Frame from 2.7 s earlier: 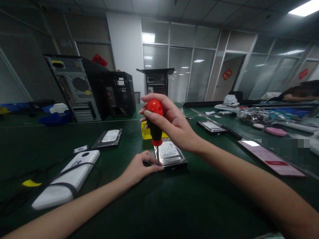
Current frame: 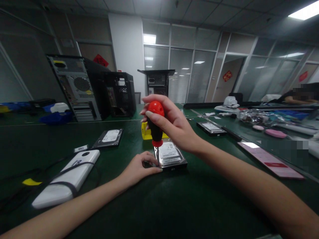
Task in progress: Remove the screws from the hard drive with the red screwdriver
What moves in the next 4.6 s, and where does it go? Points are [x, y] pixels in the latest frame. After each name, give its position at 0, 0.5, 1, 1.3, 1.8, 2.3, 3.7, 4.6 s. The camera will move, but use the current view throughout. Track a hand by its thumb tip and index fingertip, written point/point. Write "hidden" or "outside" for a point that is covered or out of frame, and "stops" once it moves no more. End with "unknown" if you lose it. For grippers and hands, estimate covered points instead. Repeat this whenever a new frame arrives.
red and black screwdriver: [157, 131] [157, 130] [157, 130] [157, 131] [163, 129] [164, 129] [163, 129] [158, 130]
right hand: [151, 117]/[144, 102] [151, 115]/[146, 101] [150, 115]/[145, 101] [150, 119]/[146, 103] [153, 112]/[157, 101] [154, 111]/[158, 100] [153, 113]/[157, 101] [154, 112]/[148, 100]

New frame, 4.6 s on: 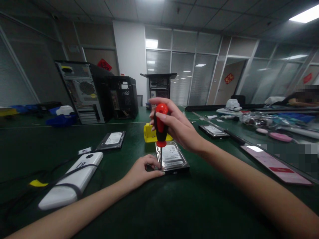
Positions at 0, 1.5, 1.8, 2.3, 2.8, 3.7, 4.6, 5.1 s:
right hand: [158, 116]/[152, 105] [156, 121]/[158, 106] [154, 122]/[155, 104] [155, 121]/[153, 106] [156, 120]/[155, 106] [157, 118]/[151, 101] [155, 122]/[150, 103] [155, 122]/[150, 103]

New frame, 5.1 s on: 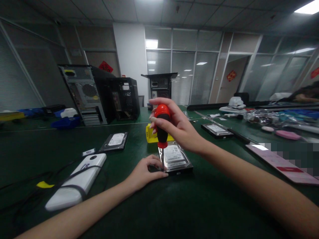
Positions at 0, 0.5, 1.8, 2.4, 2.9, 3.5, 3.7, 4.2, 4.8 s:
left hand: [167, 175]/[166, 172] [167, 174]/[165, 172] [167, 176]/[165, 172] [167, 176]/[165, 172] [167, 176]/[164, 170] [167, 176]/[159, 167] [167, 175]/[158, 167] [167, 175]/[160, 166] [168, 175]/[163, 167]
right hand: [157, 122]/[151, 104] [157, 122]/[150, 103] [155, 122]/[151, 102] [159, 117]/[153, 104] [161, 112]/[153, 105] [163, 105]/[153, 112] [159, 110]/[158, 112] [162, 110]/[155, 109] [160, 112]/[156, 109]

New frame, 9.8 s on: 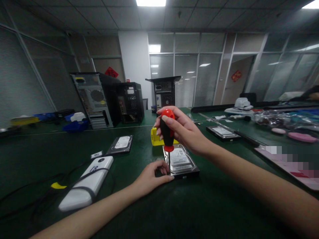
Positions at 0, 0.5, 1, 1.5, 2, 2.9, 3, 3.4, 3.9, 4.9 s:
red and black screwdriver: [168, 138] [168, 138] [168, 138] [175, 123] [247, 93] [266, 93] [267, 93] [270, 93] [273, 93] [274, 94]
left hand: [174, 178]/[170, 174] [174, 178]/[170, 175] [174, 178]/[169, 174] [175, 178]/[170, 176] [162, 148]/[161, 147] [169, 138]/[168, 135] [168, 140]/[167, 136] [158, 138]/[157, 139] [159, 141]/[161, 140] [158, 141]/[160, 140]
right hand: [165, 119]/[159, 114] [165, 119]/[159, 114] [166, 118]/[161, 113] [181, 97]/[175, 95] [256, 60]/[245, 66] [271, 54]/[258, 61] [272, 53]/[259, 60] [274, 52]/[260, 60] [274, 53]/[261, 59] [273, 57]/[260, 62]

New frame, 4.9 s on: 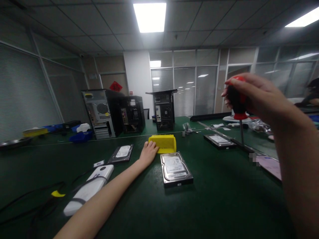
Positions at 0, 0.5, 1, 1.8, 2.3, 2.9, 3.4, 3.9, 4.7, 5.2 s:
red and black screwdriver: [240, 109] [238, 111] [237, 111] [238, 111] [234, 112] [234, 114] [229, 117] [225, 119] [222, 122] [220, 123]
left hand: [157, 150]/[159, 149] [156, 150]/[160, 149] [156, 149]/[159, 149] [158, 150]/[157, 151] [159, 150]/[159, 151] [160, 148]/[160, 150] [160, 176]/[165, 176] [161, 180]/[165, 180] [161, 183]/[166, 181] [163, 185]/[165, 181]
right hand: [232, 84]/[227, 85] [228, 86]/[225, 87] [227, 88]/[222, 89] [228, 88]/[224, 88] [226, 90]/[220, 90] [224, 91]/[219, 92] [215, 96]/[211, 96] [213, 99]/[209, 100] [209, 104]/[204, 103] [206, 106]/[202, 104]

